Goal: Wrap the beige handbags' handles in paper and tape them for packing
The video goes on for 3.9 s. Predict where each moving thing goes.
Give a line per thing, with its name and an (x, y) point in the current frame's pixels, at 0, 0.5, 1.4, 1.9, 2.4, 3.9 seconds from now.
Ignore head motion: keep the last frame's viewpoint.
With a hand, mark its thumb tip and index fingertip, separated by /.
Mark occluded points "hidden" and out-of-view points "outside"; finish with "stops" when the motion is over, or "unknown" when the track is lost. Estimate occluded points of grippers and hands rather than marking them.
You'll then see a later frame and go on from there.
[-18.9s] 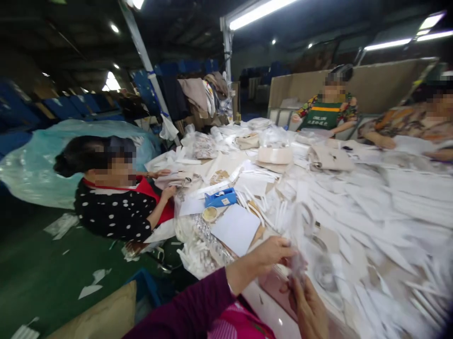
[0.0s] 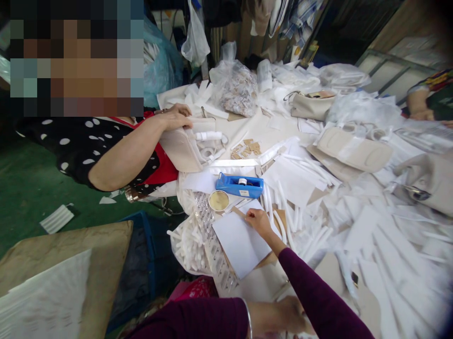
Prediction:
white handle wrapping paper: hidden hidden (329, 330) (319, 320) (326, 329) (311, 324)
piece of clear tape: (239, 214) (271, 226) outside hidden hidden hidden
right hand: (246, 219)/(248, 221) (273, 234)/(275, 234) outside (315, 333)/outside unknown

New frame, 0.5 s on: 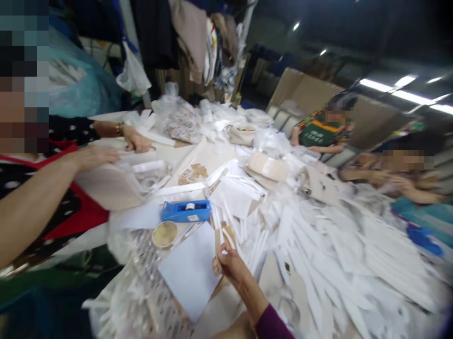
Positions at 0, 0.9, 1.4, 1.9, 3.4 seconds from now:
white handle wrapping paper: hidden (277, 331) (270, 326) (275, 331) (264, 334)
piece of clear tape: (219, 247) outside hidden hidden hidden
right hand: (219, 254)/(223, 254) outside outside unknown

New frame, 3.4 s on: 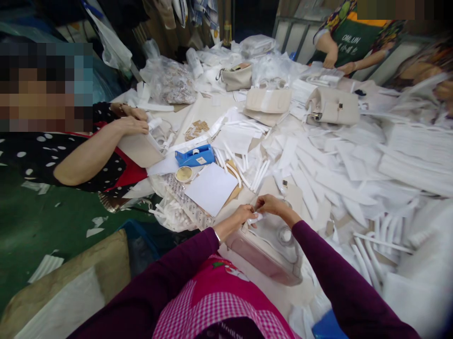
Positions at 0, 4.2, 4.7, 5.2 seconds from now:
beige handbag: (268, 247) (254, 242) stops
white handle wrapping paper: (255, 215) (261, 211) (262, 213) (264, 213)
left hand: (261, 217)/(258, 215) (261, 214)/(260, 202) (258, 215)/(258, 214) (258, 214)/(260, 214)
right hand: (261, 211)/(258, 209) (262, 213)/(262, 218) (263, 221)/(262, 224) (262, 217)/(266, 216)

